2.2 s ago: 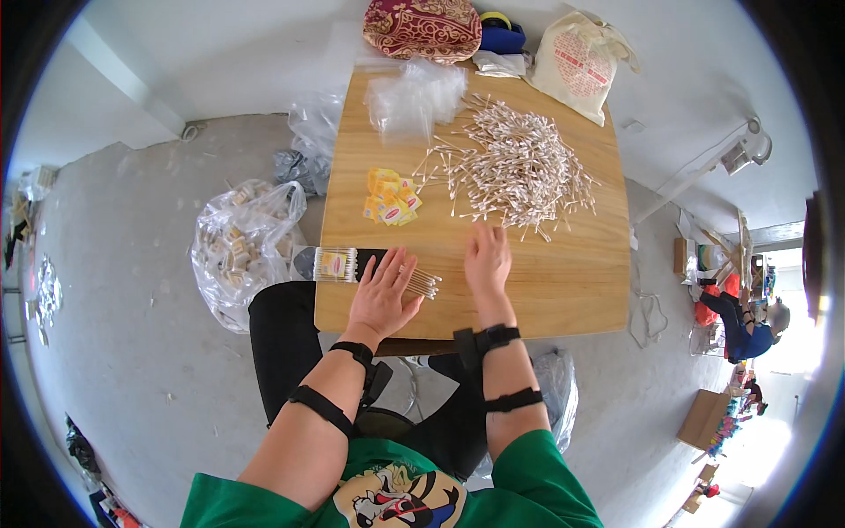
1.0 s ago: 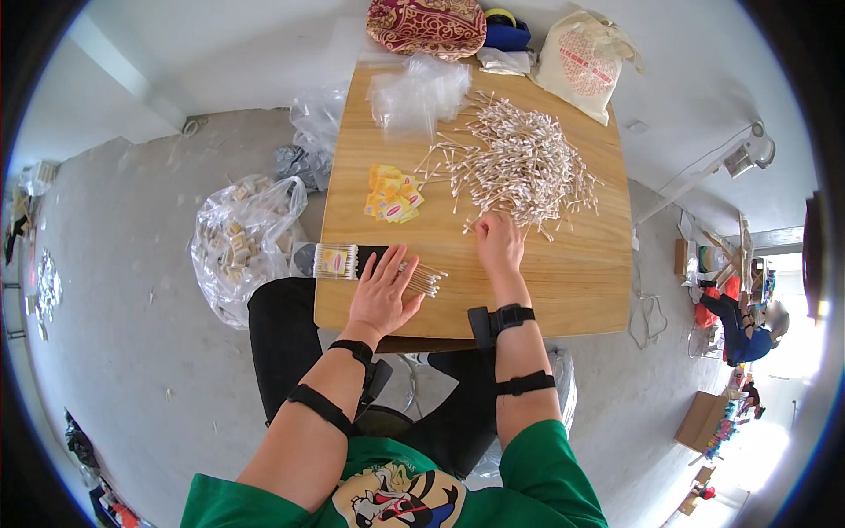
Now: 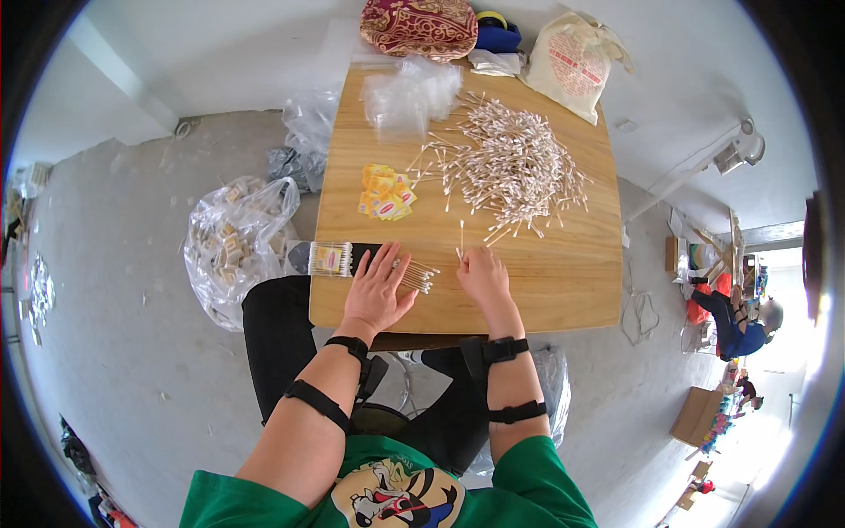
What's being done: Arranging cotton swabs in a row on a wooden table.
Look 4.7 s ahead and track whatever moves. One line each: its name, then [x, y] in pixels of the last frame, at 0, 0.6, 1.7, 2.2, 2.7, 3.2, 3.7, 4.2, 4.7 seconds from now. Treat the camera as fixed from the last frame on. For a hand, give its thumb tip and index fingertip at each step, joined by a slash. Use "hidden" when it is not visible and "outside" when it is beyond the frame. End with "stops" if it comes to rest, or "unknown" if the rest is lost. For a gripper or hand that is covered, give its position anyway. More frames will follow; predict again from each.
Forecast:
single cotton swab: [459, 255] [435, 332] hidden hidden hidden hidden hidden hidden hidden
right hand: [462, 263]/[466, 261] [441, 334]/[445, 332] [484, 244]/[490, 241] [439, 259]/[437, 255] [434, 253]/[436, 252] [423, 253]/[424, 254] [435, 330]/[439, 328] [431, 262]/[436, 244] [423, 291]/[444, 258]

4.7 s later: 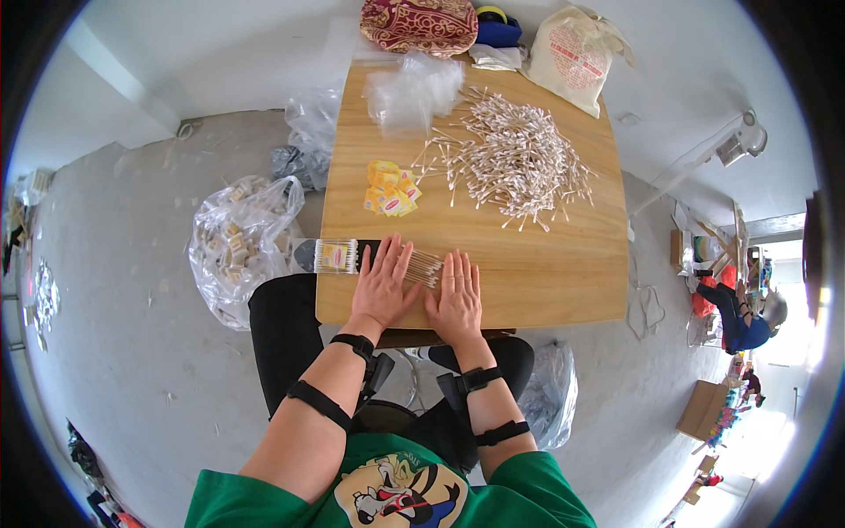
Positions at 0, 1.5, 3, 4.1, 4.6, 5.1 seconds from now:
left hand: [419, 284]/[408, 241] [412, 268]/[401, 236] [410, 276]/[405, 244] unknown
right hand: [430, 288]/[451, 255] [417, 271]/[428, 237] [444, 273]/[438, 274] [438, 266]/[441, 266] [426, 363]/[429, 362] [445, 293]/[439, 285]

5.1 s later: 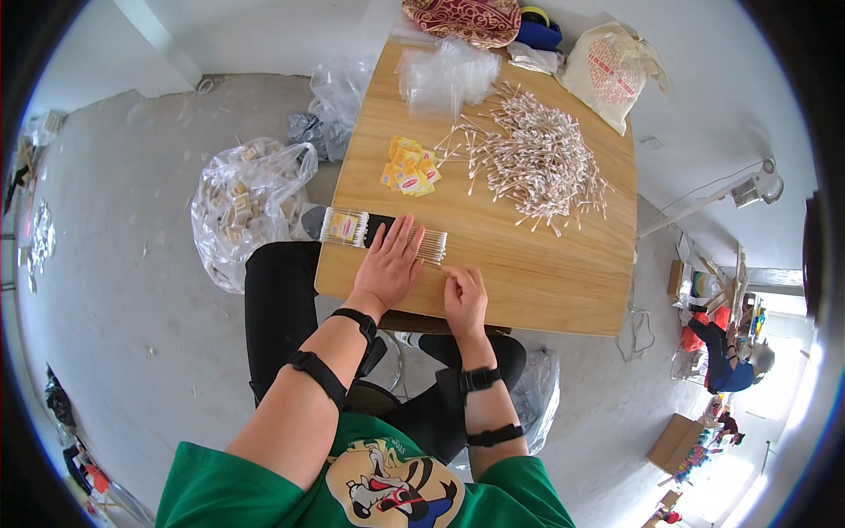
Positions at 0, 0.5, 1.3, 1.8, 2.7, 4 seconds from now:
row of cotton swabs: [428, 246] [429, 246] [429, 247] [429, 247] [426, 244] [386, 234]
right hand: [448, 281]/[443, 272] [453, 274]/[444, 260] [452, 271]/[445, 254] [452, 268]/[447, 247] [427, 262]/[442, 227] [399, 251]/[407, 218]

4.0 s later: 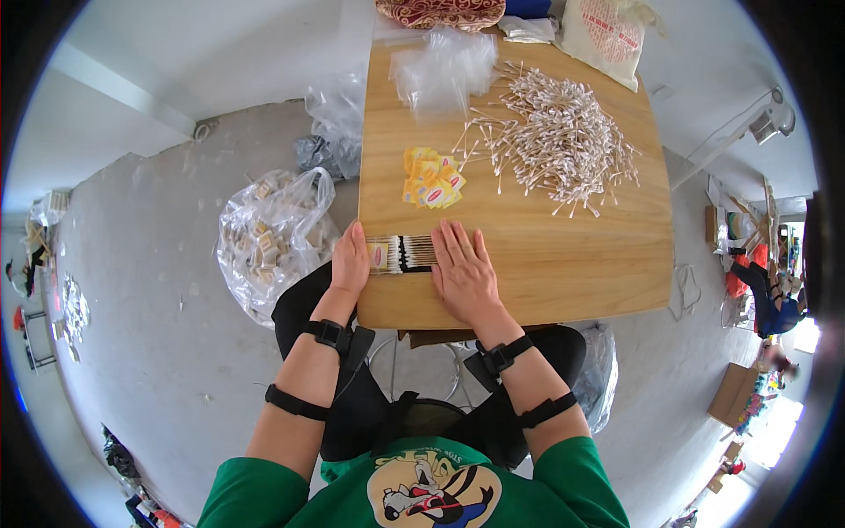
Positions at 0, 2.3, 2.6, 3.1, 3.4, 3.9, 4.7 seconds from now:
left hand: [358, 223]/[366, 223] [332, 238]/[355, 209] [346, 237]/[358, 210] [410, 266]/[394, 224] [393, 265]/[385, 220] [369, 244]/[369, 213] [354, 248]/[357, 214]
right hand: [437, 266]/[438, 230] [416, 243]/[410, 215] [414, 238]/[406, 212] [458, 259]/[452, 240] [433, 269]/[435, 240] [386, 269]/[404, 225] [377, 277]/[395, 230]

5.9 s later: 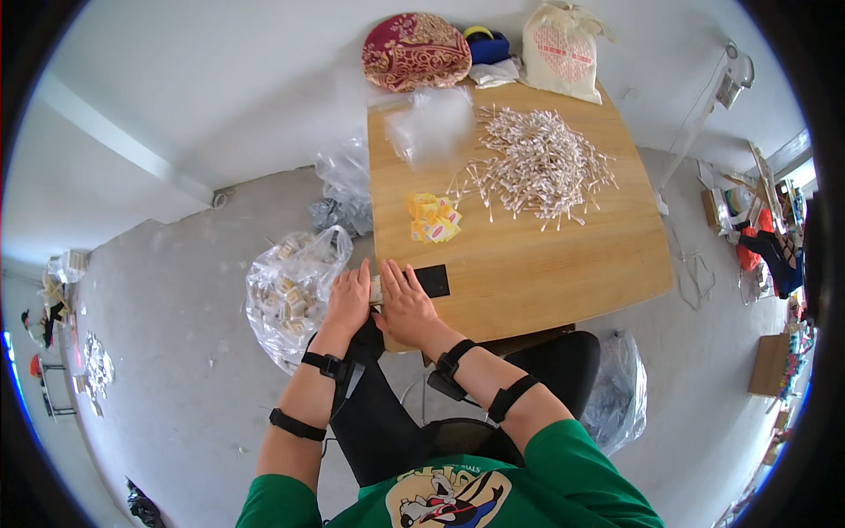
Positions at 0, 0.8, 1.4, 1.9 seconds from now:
clear swab packet with yellow label: [375, 289] [447, 363] [467, 393] [474, 407]
left hand: [365, 286]/[363, 260] [438, 366]/[432, 328] [458, 391]/[450, 356] [481, 424]/[491, 387]
right hand: [375, 316]/[383, 274] [462, 388]/[463, 363] [482, 409]/[490, 412] [499, 416]/[500, 407]

